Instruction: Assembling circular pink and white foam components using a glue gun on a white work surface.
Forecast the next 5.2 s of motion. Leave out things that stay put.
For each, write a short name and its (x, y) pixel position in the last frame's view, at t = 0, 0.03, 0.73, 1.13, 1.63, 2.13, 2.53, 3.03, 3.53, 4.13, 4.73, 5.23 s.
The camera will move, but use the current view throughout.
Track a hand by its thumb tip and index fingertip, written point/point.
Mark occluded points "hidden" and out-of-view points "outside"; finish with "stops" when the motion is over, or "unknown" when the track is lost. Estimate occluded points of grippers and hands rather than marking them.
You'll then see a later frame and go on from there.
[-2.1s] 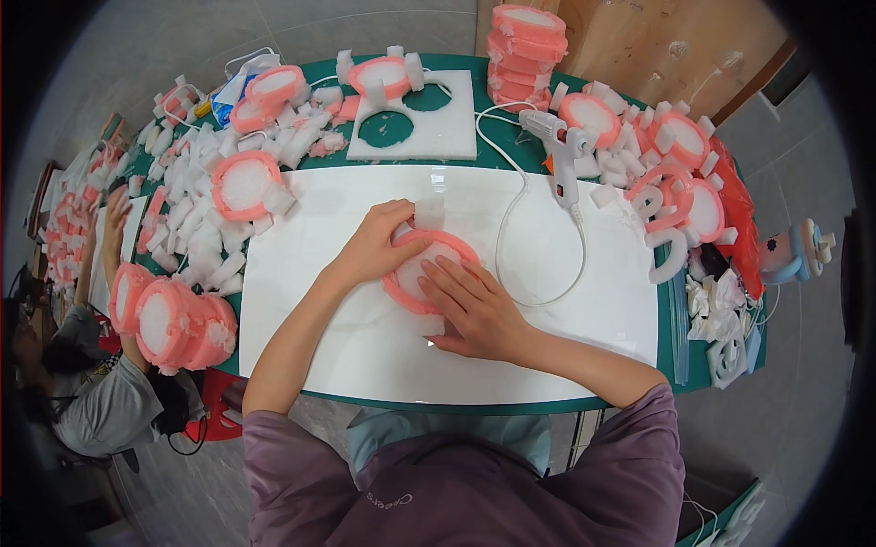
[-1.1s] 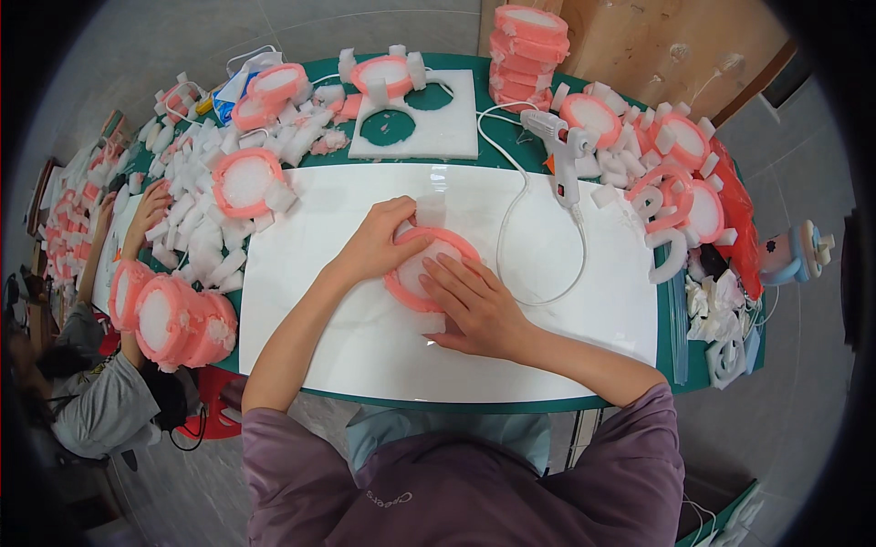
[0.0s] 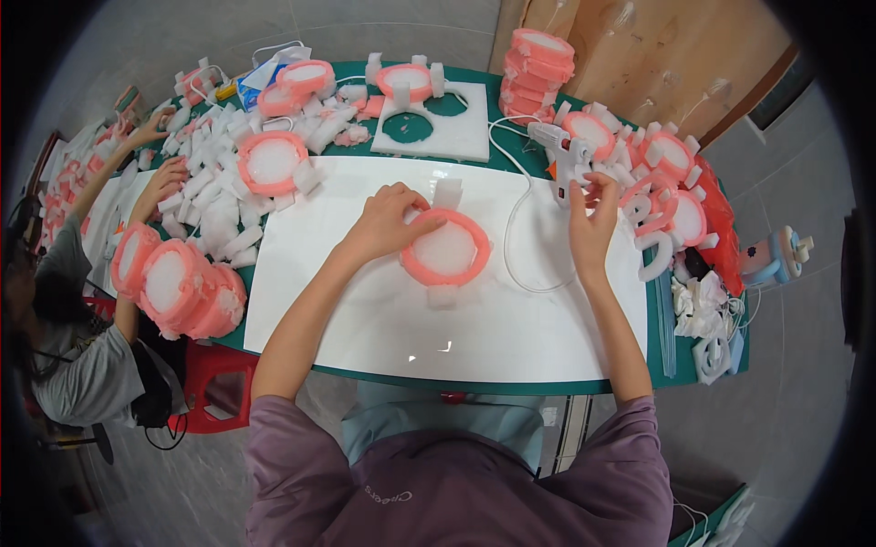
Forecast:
pink and white foam ring assembly: (445, 248) (445, 248) (445, 248) (445, 248) (447, 238) (444, 175) (443, 172) (442, 173) (438, 169) (439, 167) (437, 167) (406, 145)
white hot glue gun: (564, 153) (564, 153) (562, 146) (566, 147) (590, 165) (561, 187) (549, 193) (548, 193) (548, 193) (550, 196) (546, 198) (578, 170)
left hand: (436, 225)/(420, 214) (437, 224)/(421, 214) (381, 149)/(394, 203) (432, 193)/(410, 214) (437, 232)/(423, 215) (419, 189)/(408, 170) (417, 192)/(406, 166) (418, 192)/(408, 167) (408, 185)/(402, 165) (410, 181)/(405, 161) (411, 183)/(403, 161) (386, 161)/(378, 149)
right hand: (564, 190)/(576, 179) (573, 187)/(586, 178) (554, 173)/(570, 164) (555, 171)/(563, 171) (566, 188)/(563, 179) (542, 211)/(538, 209) (529, 218)/(530, 216) (531, 219)/(533, 220) (529, 222)/(528, 219) (531, 223)/(527, 219) (530, 225)/(524, 218) (562, 190)/(558, 183)

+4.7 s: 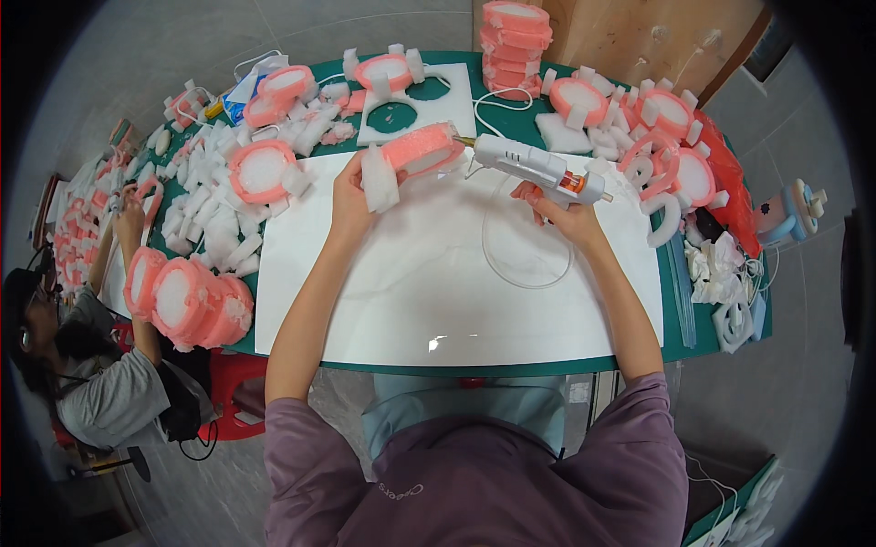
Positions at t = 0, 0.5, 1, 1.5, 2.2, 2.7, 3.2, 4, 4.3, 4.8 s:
pink and white foam ring assembly: (418, 152) (384, 134) (396, 136) (417, 138) (415, 138) (414, 141) (414, 147) (408, 210) stops
white hot glue gun: (538, 170) (569, 137) (552, 118) stops
small white foam block: (244, 252) (244, 252) (244, 252) (244, 252) (244, 252) (247, 260) (292, 248) (485, 205) (476, 206) (467, 207)
left hand: (400, 172)/(390, 151) (371, 154)/(364, 142) (382, 153)/(376, 145) (412, 155)/(406, 142) (407, 152)/(403, 140) (407, 155)/(403, 141) (397, 173)/(394, 153) (398, 195)/(394, 195) (399, 197)/(391, 195) (405, 203)/(390, 185)
right hand: (526, 200)/(519, 192) (555, 160)/(551, 154) (542, 133)/(556, 126) (585, 171)/(605, 159) (269, 249)/(260, 242) (269, 259)/(262, 245) (311, 233)/(302, 221) (484, 213)/(487, 184) (470, 223)/(462, 185) (469, 223)/(451, 182)

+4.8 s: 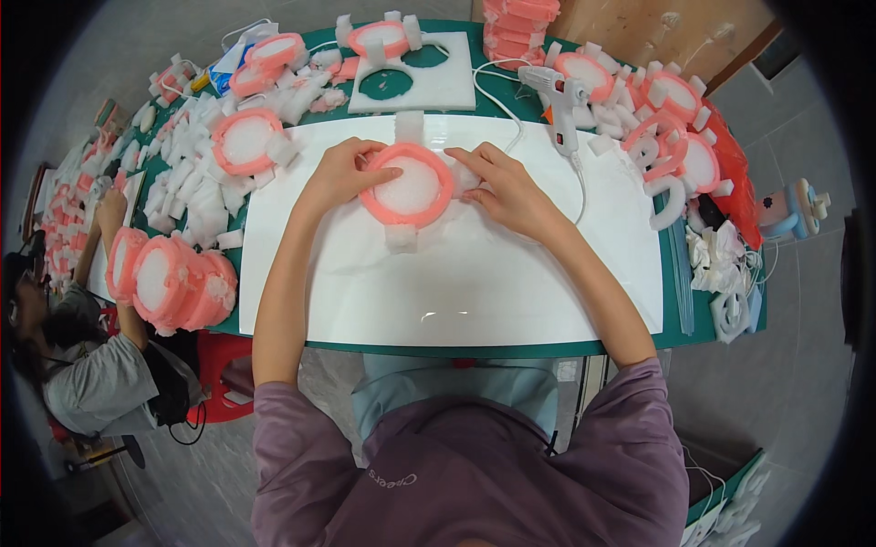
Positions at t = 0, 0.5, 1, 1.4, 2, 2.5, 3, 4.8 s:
left hand: (398, 173)/(382, 155) (396, 180)/(386, 158) (375, 229)/(392, 158) stops

